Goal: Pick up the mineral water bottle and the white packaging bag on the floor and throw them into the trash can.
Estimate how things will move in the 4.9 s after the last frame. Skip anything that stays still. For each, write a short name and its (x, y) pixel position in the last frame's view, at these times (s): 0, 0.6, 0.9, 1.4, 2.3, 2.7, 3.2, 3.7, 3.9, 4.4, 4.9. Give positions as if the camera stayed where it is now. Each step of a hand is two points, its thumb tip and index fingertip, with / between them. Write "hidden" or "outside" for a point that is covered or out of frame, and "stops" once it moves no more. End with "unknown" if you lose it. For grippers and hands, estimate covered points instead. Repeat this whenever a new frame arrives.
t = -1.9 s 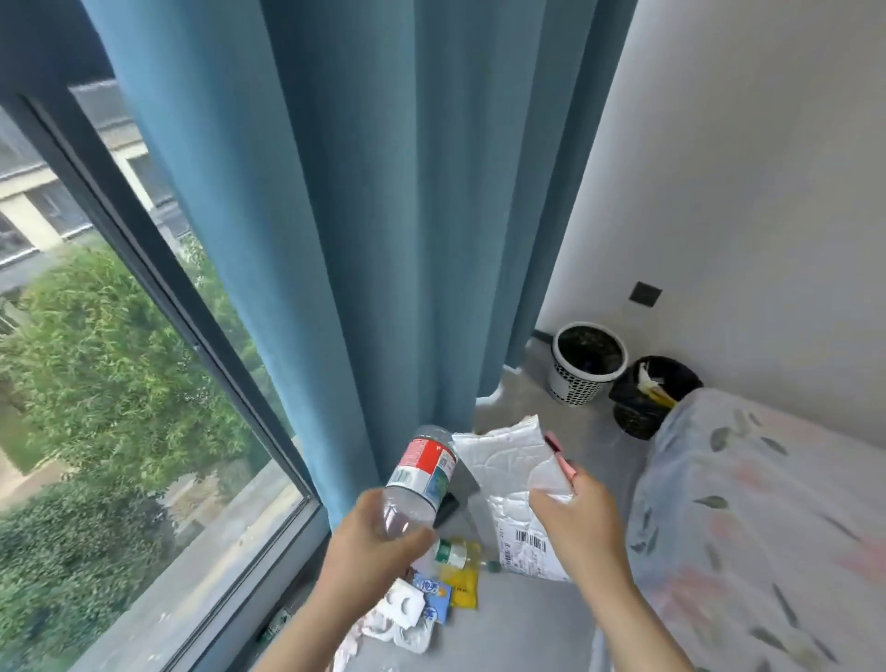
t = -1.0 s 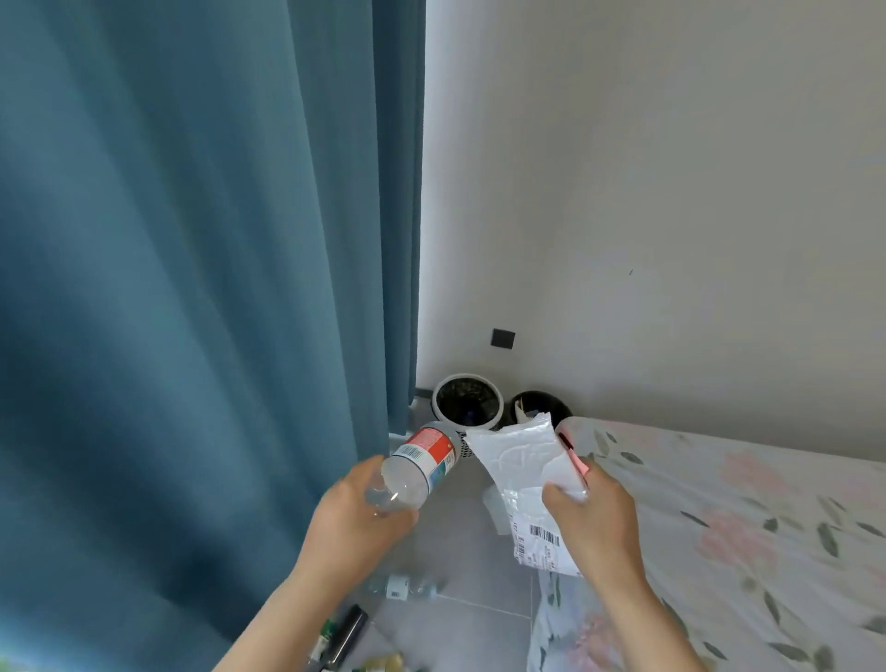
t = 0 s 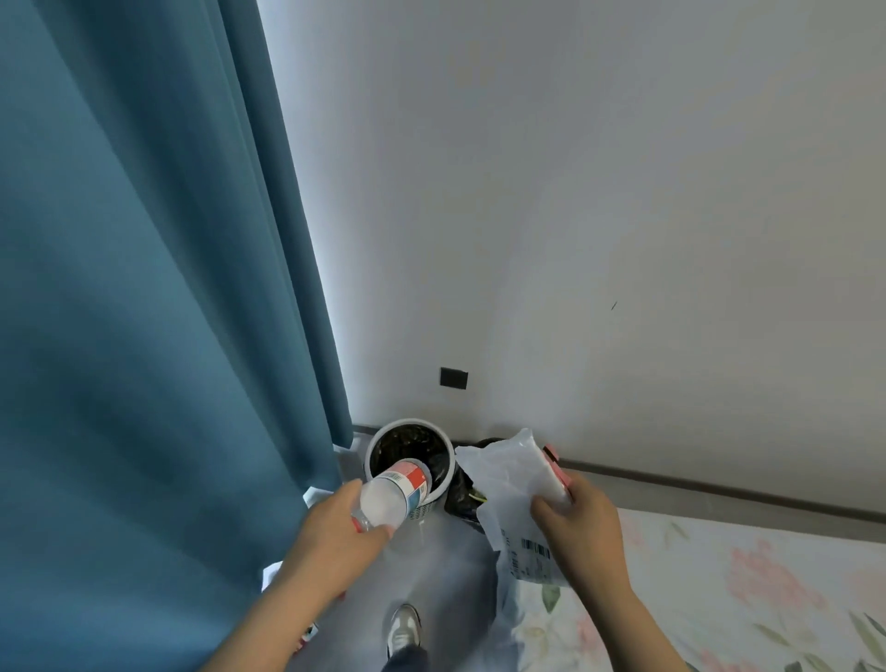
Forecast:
clear bottle with red label: (393, 495) (393, 449) (394, 455) (394, 479) stops
white packaging bag: (515, 499) (491, 386) (498, 376) (486, 374) (505, 421) (495, 431) (488, 428) (488, 428) (488, 428) (488, 428) hidden
left hand: (387, 524)/(379, 499) (391, 396)/(379, 387) (407, 381)/(392, 378) (411, 396)/(402, 394) (433, 432)/(428, 431) (448, 430)/(443, 428) (445, 421)/(440, 420) (442, 339)/(439, 336) (433, 306)/(431, 301) (400, 256)/(390, 245) (280, 335)/(254, 331)
right hand: (543, 507)/(532, 491) (513, 388)/(507, 381) (515, 376)/(508, 370) (500, 373)/(497, 375) (515, 428)/(517, 429) (508, 445)/(509, 442) (506, 436)/(502, 435) (480, 337)/(478, 330) (471, 295)/(468, 287) (439, 234)/(427, 224) (308, 283)/(280, 280)

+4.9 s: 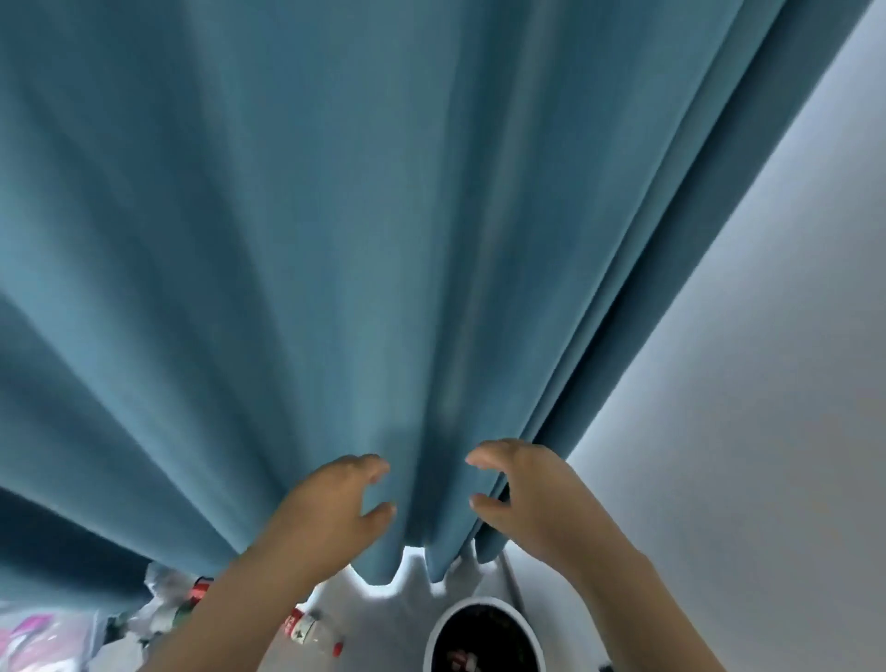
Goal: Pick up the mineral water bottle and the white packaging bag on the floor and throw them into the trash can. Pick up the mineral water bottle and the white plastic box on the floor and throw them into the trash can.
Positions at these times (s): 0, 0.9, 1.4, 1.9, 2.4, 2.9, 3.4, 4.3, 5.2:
left hand: (395, 498)/(394, 463) outside outside unknown
right hand: (471, 487)/(460, 449) outside outside outside outside outside outside outside outside

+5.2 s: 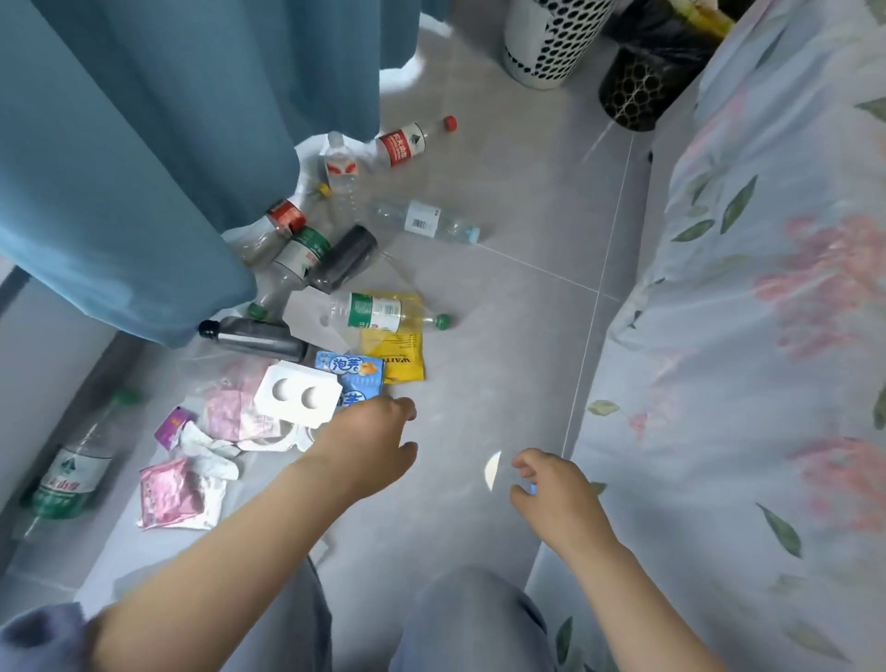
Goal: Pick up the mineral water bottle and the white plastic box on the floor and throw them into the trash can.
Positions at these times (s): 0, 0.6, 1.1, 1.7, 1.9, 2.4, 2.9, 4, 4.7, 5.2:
water bottle with blue cap: hidden hidden (540, 516) (539, 526) (529, 518) (410, 454) (373, 455) (384, 450) (388, 453) (391, 454)
white plastic box with blue wrapper: (307, 396) (307, 396) (307, 396) (307, 396) (307, 396) (307, 396) (307, 396) (326, 397) (333, 388) (338, 380)
left hand: (416, 437)/(413, 408) (427, 431)/(431, 411) (444, 448)/(450, 428) (443, 460)/(448, 443) (422, 456)/(427, 439) (323, 425)/(324, 407) (305, 455)/(304, 403) (321, 430)/(347, 386) (326, 416)/(336, 401) (323, 397)/(345, 377)
right hand: (518, 483)/(513, 459) (514, 476)/(517, 459) (535, 486)/(536, 463) (539, 491)/(538, 465) (515, 467)/(513, 441) (408, 410)/(397, 390) (369, 426)/(367, 415) (381, 410)/(377, 402) (383, 412)/(379, 404) (388, 411)/(386, 402)

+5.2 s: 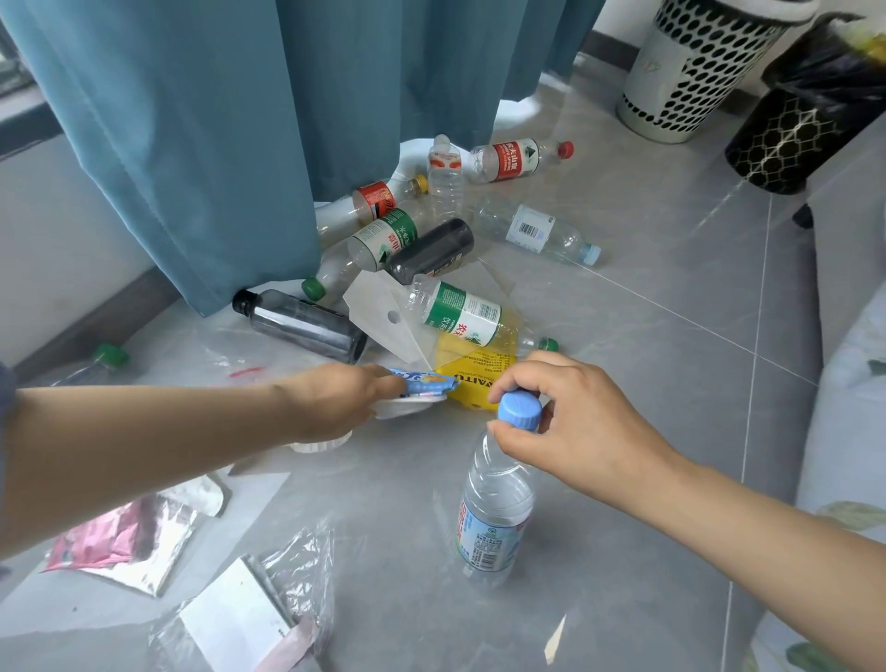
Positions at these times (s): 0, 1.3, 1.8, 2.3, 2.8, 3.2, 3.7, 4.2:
water bottle with blue cap: (496, 499) (512, 357) (624, 222) hidden hidden hidden outside outside
white plastic box with blue wrapper: (399, 394) (433, 190) hidden hidden hidden hidden hidden hidden
left hand: (375, 408)/(411, 388) (429, 219)/(430, 192) unknown
right hand: (491, 424)/(490, 408) (568, 216)/(575, 194) unknown

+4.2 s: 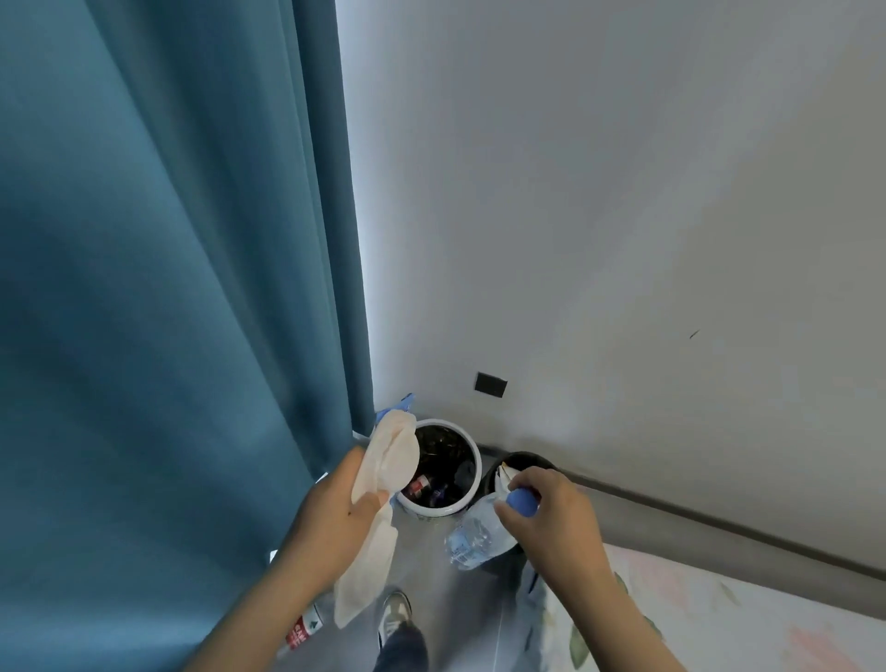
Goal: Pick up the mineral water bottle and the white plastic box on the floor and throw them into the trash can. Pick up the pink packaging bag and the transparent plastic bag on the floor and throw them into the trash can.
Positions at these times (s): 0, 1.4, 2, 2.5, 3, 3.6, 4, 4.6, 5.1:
water bottle with blue cap: (482, 533) (438, 474) stops
white plastic box with blue wrapper: (383, 478) (481, 437) (526, 457) (522, 473) (525, 480) (528, 474) (517, 470) stops
left hand: (377, 484)/(379, 461) (476, 441)/(476, 435) (523, 461)/(525, 457) (525, 486)/(545, 474) (509, 492)/(513, 470) (511, 482)/(511, 473) (526, 433)/(523, 429) (488, 337)/(483, 330) (383, 319)/(364, 306)
right hand: (500, 503)/(508, 499) (528, 474)/(529, 467) (559, 492)/(559, 488) (570, 509)/(572, 505) (532, 504)/(536, 483) (541, 499)/(543, 491) (564, 448)/(561, 439) (529, 354)/(524, 335) (428, 305)/(408, 283)

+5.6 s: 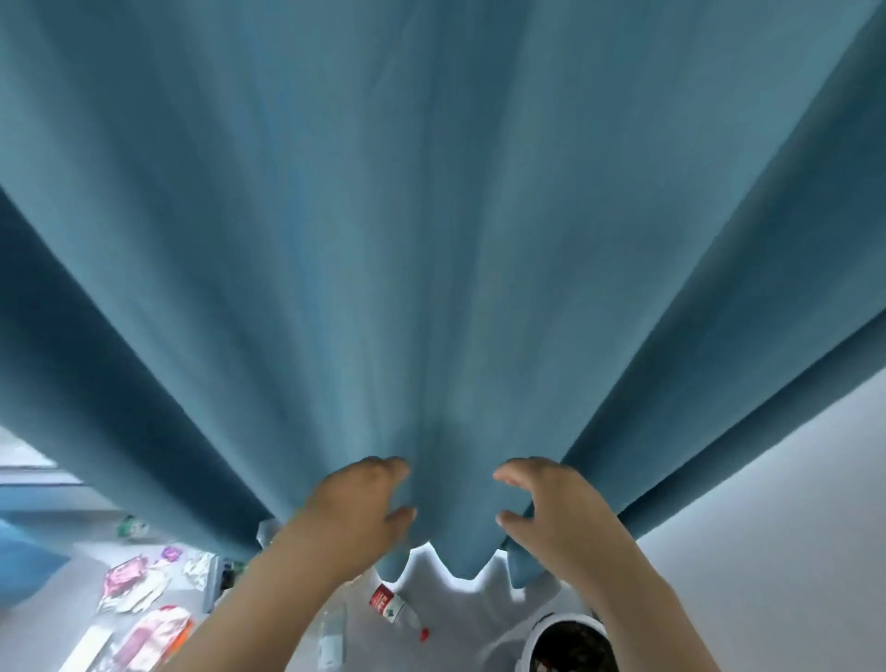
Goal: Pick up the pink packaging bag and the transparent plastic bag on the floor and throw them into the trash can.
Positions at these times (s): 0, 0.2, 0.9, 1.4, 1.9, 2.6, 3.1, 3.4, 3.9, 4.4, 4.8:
left hand: (418, 493)/(413, 459) (263, 519)/(261, 491) outside outside outside outside outside outside (31, 550)/(45, 543) (102, 561)/(119, 551) (110, 575)/(122, 557)
right hand: (501, 502)/(489, 459) (358, 506)/(348, 467) outside outside outside outside outside outside (84, 578)/(101, 564) (145, 584)/(154, 569) (150, 614)/(160, 600)

